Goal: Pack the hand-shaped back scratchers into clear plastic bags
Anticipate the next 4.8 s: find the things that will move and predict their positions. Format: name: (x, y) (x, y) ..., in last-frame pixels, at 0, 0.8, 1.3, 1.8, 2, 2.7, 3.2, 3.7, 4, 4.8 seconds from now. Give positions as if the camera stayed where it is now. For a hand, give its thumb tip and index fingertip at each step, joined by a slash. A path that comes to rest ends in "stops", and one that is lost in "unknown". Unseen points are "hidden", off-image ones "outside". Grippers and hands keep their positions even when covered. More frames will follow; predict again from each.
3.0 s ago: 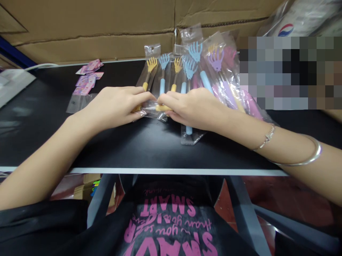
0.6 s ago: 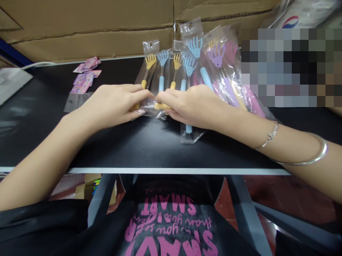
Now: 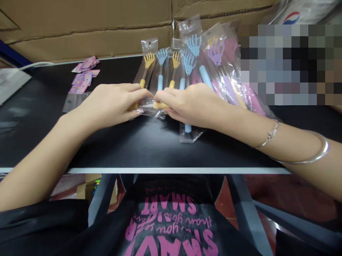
yellow back scratcher: (156, 105) (155, 105) (155, 105) (156, 105) (156, 105) (157, 105) (159, 105) (159, 99) (165, 94) (164, 96)
clear plastic bag: (146, 108) (146, 108) (146, 108) (146, 108) (146, 108) (147, 107) (147, 108) (147, 105) stops
left hand: (141, 106)/(148, 100) (143, 106)/(145, 99) (143, 106)/(146, 99) (142, 107)/(148, 100) (141, 106)/(148, 99) (145, 105)/(149, 99) (147, 103)/(147, 105) (150, 103)/(154, 97) (144, 103)/(151, 89) (143, 103)/(148, 99)
right hand: (167, 106)/(157, 94) (168, 104)/(154, 93) (168, 105)/(157, 95) (167, 105)/(157, 94) (167, 105)/(155, 92) (168, 104)/(159, 97) (164, 104)/(159, 97) (166, 101)/(162, 90) (172, 93)/(171, 88) (172, 96)/(172, 93)

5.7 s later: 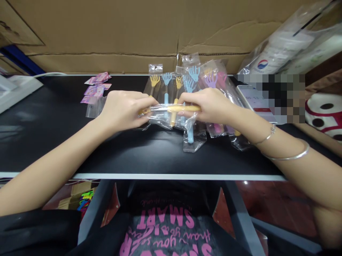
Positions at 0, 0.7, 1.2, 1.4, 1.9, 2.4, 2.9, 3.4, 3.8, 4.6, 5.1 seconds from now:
yellow back scratcher: (170, 108) (169, 111) (165, 116) (166, 116) (166, 118) (166, 119) stops
left hand: (149, 110)/(155, 107) (150, 110)/(155, 108) (151, 115)/(156, 112) (151, 115)/(156, 113) (152, 116)/(156, 115) (151, 118)/(156, 116) (151, 118)/(155, 117) stops
right hand: (182, 111)/(180, 106) (176, 117)/(178, 113) (172, 121)/(175, 117) (173, 122)/(175, 116) (173, 123)/(176, 118) (172, 124)/(177, 119) (172, 124)/(175, 120) (171, 123)/(173, 119) stops

